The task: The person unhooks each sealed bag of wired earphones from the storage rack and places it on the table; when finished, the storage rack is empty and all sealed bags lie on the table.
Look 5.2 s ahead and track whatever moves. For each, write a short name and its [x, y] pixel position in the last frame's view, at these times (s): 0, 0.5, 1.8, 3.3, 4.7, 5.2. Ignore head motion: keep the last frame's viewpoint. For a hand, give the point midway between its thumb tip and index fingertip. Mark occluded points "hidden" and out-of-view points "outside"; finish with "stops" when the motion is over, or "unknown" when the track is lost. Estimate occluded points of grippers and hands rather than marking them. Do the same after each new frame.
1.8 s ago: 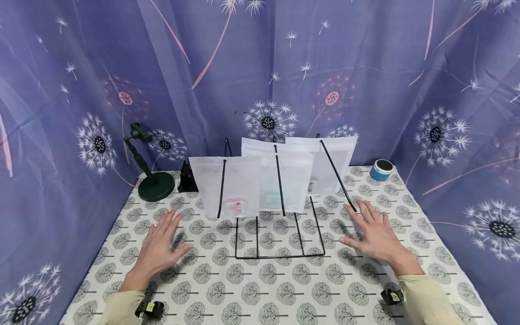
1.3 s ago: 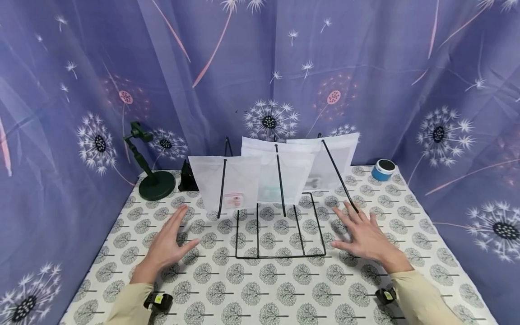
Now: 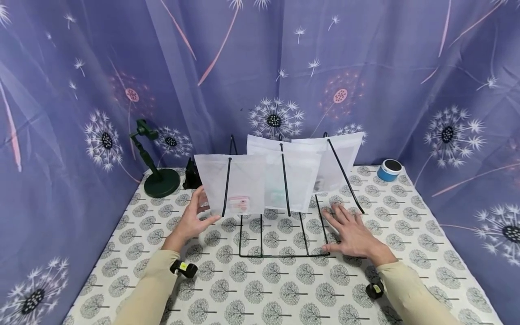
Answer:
white sealed bag with pink earphones: [232, 184] [231, 183] [231, 184] [231, 189] [231, 196] [231, 199]
left hand: [213, 202] [218, 199] [229, 202] [228, 211] [229, 220] [227, 222]

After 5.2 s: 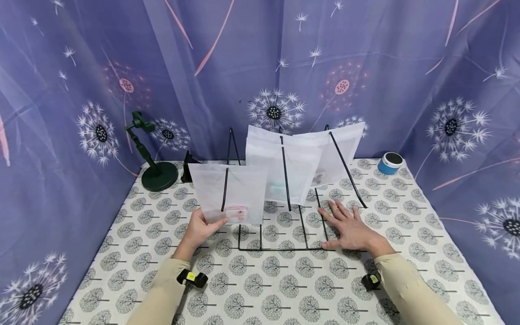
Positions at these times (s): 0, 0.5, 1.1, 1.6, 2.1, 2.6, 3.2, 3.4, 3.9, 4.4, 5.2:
white sealed bag with pink earphones: [230, 194] [230, 198] [230, 202] [230, 204] [230, 208] [229, 212] [228, 216] [228, 217] [228, 225] [227, 228] [226, 233]
left hand: [226, 217] [227, 221] [229, 225] [230, 228] [229, 232] [227, 235] [227, 240] [227, 241] [226, 246] [225, 250] [225, 253]

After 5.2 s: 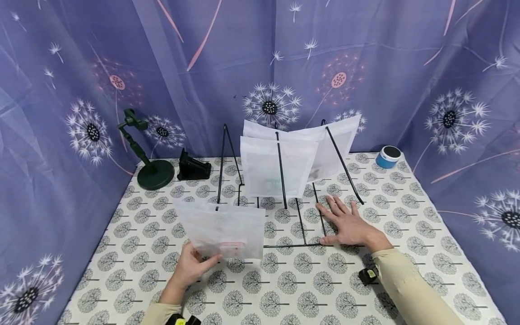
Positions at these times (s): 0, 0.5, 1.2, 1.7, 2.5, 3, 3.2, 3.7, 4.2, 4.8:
white sealed bag with pink earphones: [223, 231] [223, 236] [209, 240] [204, 238] [195, 225] [196, 214] [198, 211] [203, 208] [204, 209] [204, 214]
left hand: [222, 252] [221, 251] [211, 260] [205, 259] [196, 249] [194, 241] [194, 238] [195, 232] stops

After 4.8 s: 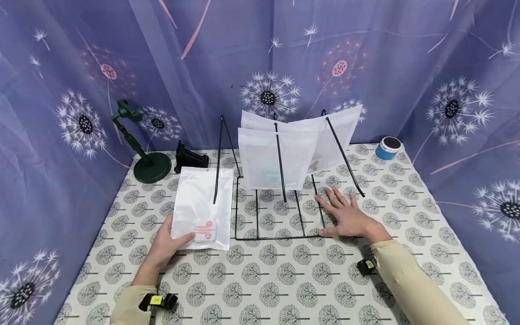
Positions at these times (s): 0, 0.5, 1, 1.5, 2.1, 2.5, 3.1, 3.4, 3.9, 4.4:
left hand: [192, 223] [192, 224] [192, 224] [189, 223] [188, 224] [187, 224] [185, 224] [188, 221] [198, 213] [212, 205]

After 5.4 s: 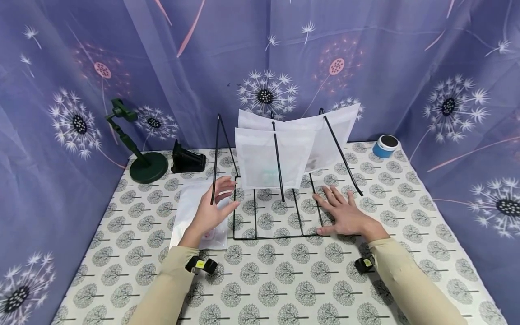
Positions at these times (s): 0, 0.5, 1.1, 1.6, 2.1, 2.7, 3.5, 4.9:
white sealed bag with mint green earphones: [275, 159] [275, 159] [275, 159] [274, 159] [274, 159] [274, 161] [275, 164] [276, 174]
left hand: [237, 190] [244, 185] [249, 179] [255, 176] [257, 175] [260, 180] [259, 186] [260, 194]

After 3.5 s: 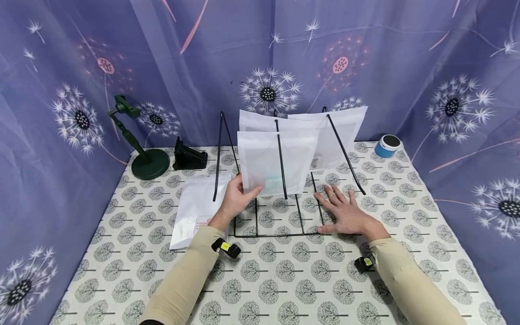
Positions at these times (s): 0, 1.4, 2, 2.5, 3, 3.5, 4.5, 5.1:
white sealed bag with mint green earphones: [277, 162] [278, 173] [278, 176] [279, 181] [280, 186] [280, 189] [281, 196] [281, 199]
left hand: [261, 184] [261, 193] [262, 196] [263, 199] [264, 203] [265, 207] [264, 211] [264, 214]

